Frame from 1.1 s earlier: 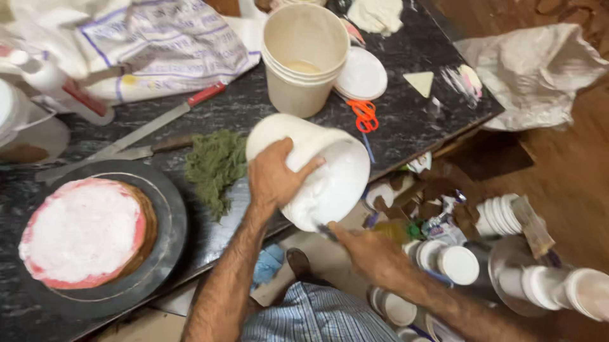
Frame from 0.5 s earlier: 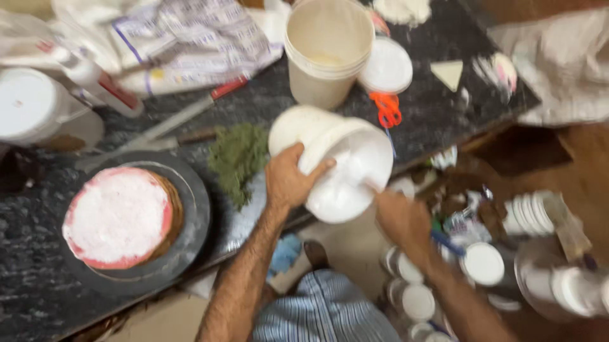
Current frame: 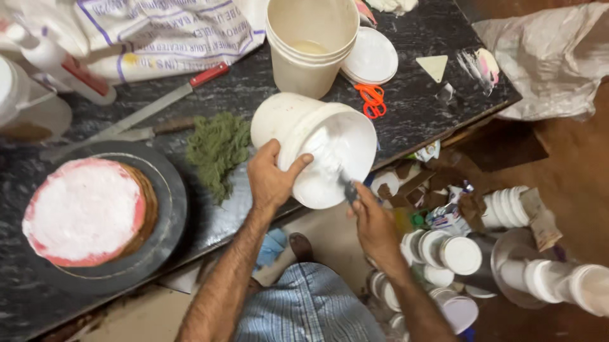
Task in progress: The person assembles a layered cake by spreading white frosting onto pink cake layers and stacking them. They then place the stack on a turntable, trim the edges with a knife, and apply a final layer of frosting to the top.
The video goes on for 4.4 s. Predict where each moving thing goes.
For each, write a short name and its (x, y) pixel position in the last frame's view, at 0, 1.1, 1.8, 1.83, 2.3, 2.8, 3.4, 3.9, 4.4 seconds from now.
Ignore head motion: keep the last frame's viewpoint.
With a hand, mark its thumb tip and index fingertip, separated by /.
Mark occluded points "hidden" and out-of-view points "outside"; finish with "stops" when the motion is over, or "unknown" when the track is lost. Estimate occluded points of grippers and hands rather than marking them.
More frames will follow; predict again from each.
white frosting bucket: (314, 149) (322, 149) (290, 142) stops
icing spatula with blue handle: (346, 185) (346, 212) (286, 155) (271, 151) (118, 242) (151, 217) (135, 244) (140, 241) (157, 215)
left hand: (310, 161)/(277, 170) (324, 181)/(287, 175) (258, 199)/(258, 195) (252, 208)/(252, 203) (122, 298)/(110, 289) (168, 280)/(161, 266) (149, 286)/(134, 278) (167, 281)/(151, 271) (160, 287)/(141, 277)
right hand: (350, 224)/(340, 197) (361, 225)/(348, 211) (326, 204)/(310, 171) (316, 203)/(300, 169) (167, 257)/(130, 249) (189, 230)/(151, 223) (180, 253)/(148, 243) (186, 251)/(152, 240) (183, 238)/(151, 226)

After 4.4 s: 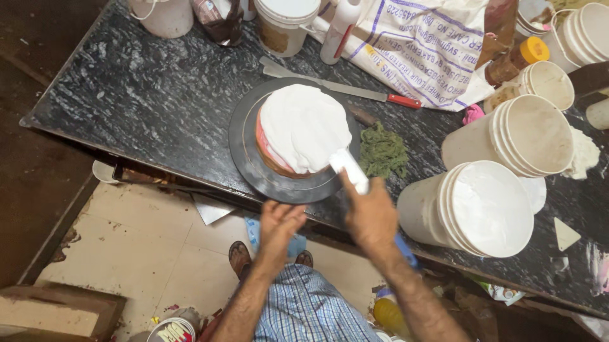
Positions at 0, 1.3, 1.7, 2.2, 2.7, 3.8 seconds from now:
icing spatula with blue handle: (353, 175) (319, 178) (318, 181) (332, 165) (316, 167) (306, 173)
left hand: (296, 217)/(285, 196) (312, 228)/(303, 203) (310, 230)/(302, 205) (273, 182)/(276, 184) (312, 224)/(297, 201) (304, 217)/(289, 198)
right hand: (351, 204)/(342, 177) (331, 213)/(322, 182) (334, 215)/(325, 182) (346, 203)/(338, 176) (326, 209)/(321, 180) (321, 213)/(314, 181)

